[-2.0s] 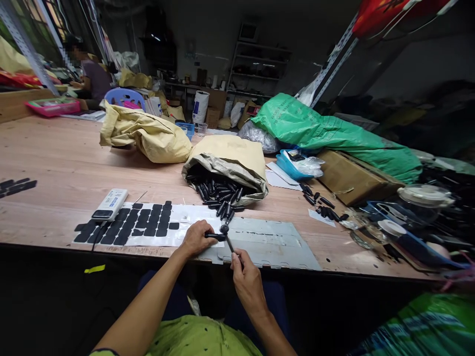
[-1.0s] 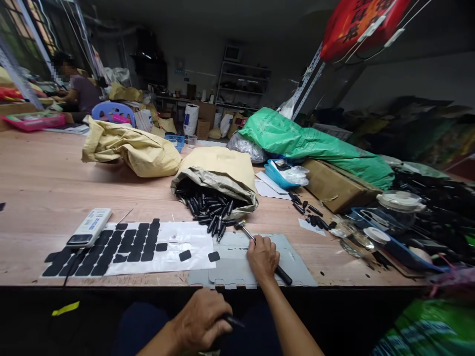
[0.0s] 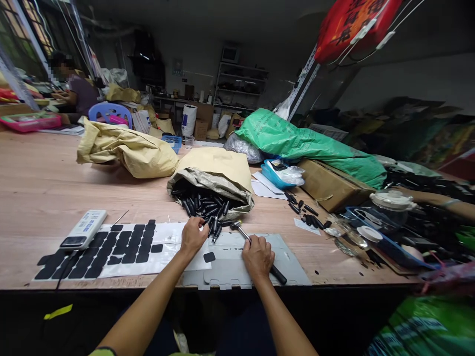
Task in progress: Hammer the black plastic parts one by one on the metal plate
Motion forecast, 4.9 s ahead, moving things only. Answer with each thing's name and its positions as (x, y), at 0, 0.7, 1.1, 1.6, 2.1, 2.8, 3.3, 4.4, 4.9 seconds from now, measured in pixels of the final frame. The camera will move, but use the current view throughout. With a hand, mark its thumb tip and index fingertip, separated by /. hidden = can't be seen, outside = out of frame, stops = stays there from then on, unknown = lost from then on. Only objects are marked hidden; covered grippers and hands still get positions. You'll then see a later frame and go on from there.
small hammer with black handle: (257, 252) (257, 250) (258, 250) (219, 272) (221, 268) (263, 251) stops
black plastic part: (203, 222) (200, 249) (201, 250) (198, 251) (201, 251) (201, 250) (206, 268) hidden hidden
black plastic part: (217, 233) (217, 233) (217, 233) (217, 233) (217, 233) (217, 233) (217, 233) (236, 238) (211, 250)
left hand: (205, 225)/(206, 225) (197, 252)/(196, 251) (198, 254)/(198, 251) (198, 254)/(198, 250) (198, 254)/(198, 250) (198, 254)/(197, 252) (202, 272)/(203, 272) (233, 237)/(228, 239) (205, 248)/(203, 247)
right hand: (249, 241)/(250, 240) (249, 241)/(252, 236) (257, 247)/(259, 248) (221, 280)/(218, 269) (224, 277)/(221, 265) (259, 246)/(259, 243) stops

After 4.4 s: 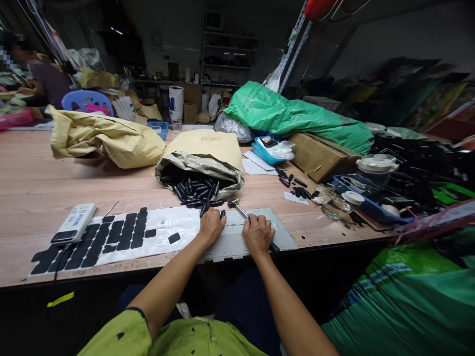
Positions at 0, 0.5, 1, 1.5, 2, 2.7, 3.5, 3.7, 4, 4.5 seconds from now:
small hammer with black handle: (252, 224) (253, 225) (233, 230) (211, 249) (221, 243) (247, 227) stops
black plastic part: (222, 215) (196, 228) (186, 232) (178, 233) (181, 234) (180, 226) (193, 302) hidden hidden hidden
left hand: (224, 216)/(220, 219) (198, 229)/(196, 228) (195, 232)/(195, 230) (193, 233)/(195, 231) (194, 233)/(195, 230) (188, 222)/(189, 233) (207, 297)/(208, 296) (200, 295)/(198, 299) (223, 299)/(225, 300) (211, 210)/(208, 211)
right hand: (248, 221)/(248, 217) (247, 220)/(249, 218) (233, 232)/(231, 230) (213, 250)/(210, 248) (222, 244)/(219, 242) (241, 222)/(243, 220) stops

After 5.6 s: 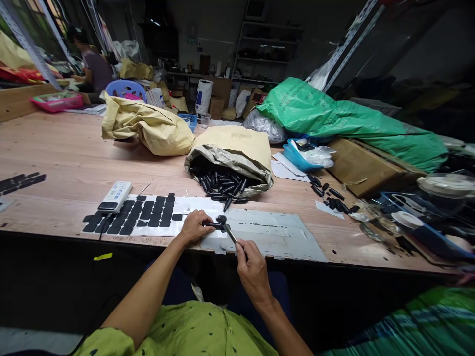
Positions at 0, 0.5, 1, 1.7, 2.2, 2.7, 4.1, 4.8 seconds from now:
small hammer with black handle: (236, 243) (235, 243) (248, 233) (269, 229) (268, 228) (269, 229) (269, 228) (233, 242)
black plastic part: (214, 224) (214, 225) (217, 226) (217, 219) (223, 281) hidden hidden hidden
left hand: (213, 227)/(213, 224) (213, 227)/(213, 225) (213, 226)/(213, 225) (210, 215)/(208, 225) (219, 283)/(217, 286) (217, 290)/(218, 286) (208, 225)/(211, 222) (215, 229)/(215, 225)
right hand: (241, 244)/(236, 242) (236, 245)/(232, 243) (250, 234)/(247, 232) (263, 222)/(264, 221) (263, 222)/(264, 220) (263, 222)/(264, 220) (263, 222)/(265, 221) (236, 243)/(232, 245)

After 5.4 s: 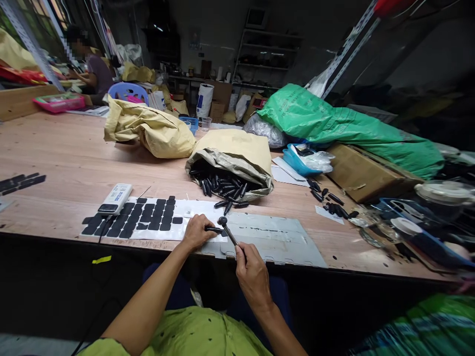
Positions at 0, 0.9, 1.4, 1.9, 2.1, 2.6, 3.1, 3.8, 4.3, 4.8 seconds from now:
small hammer with black handle: (237, 245) (268, 235) (268, 234) (269, 235) (268, 234) (268, 235) (268, 235) (232, 245) (232, 242) (245, 235)
black plastic part: (215, 229) (213, 225) (220, 256) hidden hidden hidden hidden hidden hidden hidden
black plastic part: (220, 204) (220, 204) (220, 204) (220, 204) (220, 204) (219, 204) (214, 226) (210, 224) (210, 224) (215, 226)
left hand: (215, 233)/(215, 229) (215, 226)/(215, 227) (218, 255)/(223, 256) unknown
right hand: (238, 248)/(235, 247) (263, 229)/(264, 228) (262, 228)/(263, 227) (262, 229)/(264, 228) (262, 229)/(264, 228) (262, 228)/(264, 228) (262, 228)/(264, 228) (234, 245)/(230, 246) (233, 243)/(229, 243) (246, 236)/(244, 237)

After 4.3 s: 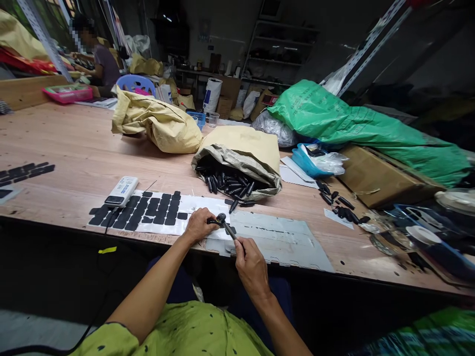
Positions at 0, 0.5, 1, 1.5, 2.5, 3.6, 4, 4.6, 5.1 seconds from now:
small hammer with black handle: (236, 240) (249, 234) (274, 235) (273, 234) (272, 233) (243, 236) (234, 241) (247, 237) (269, 234)
black plastic part: (215, 221) (219, 223) (220, 223) (237, 279) hidden hidden hidden hidden hidden
black plastic part: (233, 206) (233, 206) (233, 206) (233, 206) (234, 203) (216, 224) stops
left hand: (216, 225)/(216, 222) (217, 225)/(216, 223) (217, 225)/(217, 222) (233, 280)/(230, 276) (236, 206)/(232, 206) (217, 226)/(216, 222) stops
right hand: (238, 241)/(233, 241) (251, 235)/(248, 235) (267, 227)/(268, 228) (266, 227)/(268, 227) (266, 227)/(268, 227) (247, 236)/(243, 236) (238, 239)/(234, 239) (248, 238)/(245, 238) (261, 227)/(261, 226)

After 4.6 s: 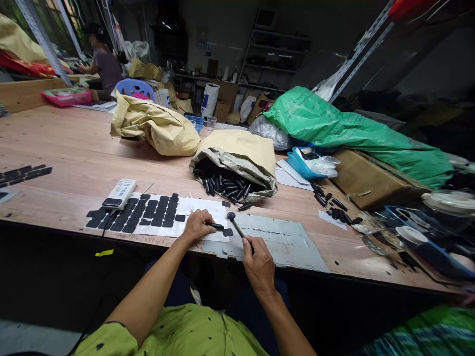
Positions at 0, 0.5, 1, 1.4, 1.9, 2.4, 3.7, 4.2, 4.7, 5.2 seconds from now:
small hammer with black handle: (244, 238) (266, 236) (265, 235) (264, 236) (264, 237) (264, 237) (236, 238) (249, 232) (263, 232) (264, 232)
black plastic part: (215, 226) (214, 225) (223, 279) hidden hidden hidden hidden hidden hidden hidden
black plastic part: (244, 207) (244, 207) (244, 207) (244, 207) (246, 206) (217, 213) (215, 224) (215, 224) (215, 224) (229, 289)
left hand: (214, 228)/(214, 226) (214, 226)/(214, 225) (221, 282)/(221, 282) (238, 287)/(236, 286) (247, 208)/(244, 207) (217, 217)/(217, 214) (215, 227)/(215, 224) (215, 227)/(214, 224) (217, 225)/(214, 226) (227, 290)/(226, 294)
right hand: (245, 239)/(243, 240) (258, 229)/(258, 228) (258, 229)/(258, 228) (258, 231)/(257, 230) (257, 231)/(257, 232) (256, 231)/(257, 232) (236, 239)/(233, 239) (249, 231)/(248, 232) (255, 224)/(256, 225) (256, 224)/(257, 225)

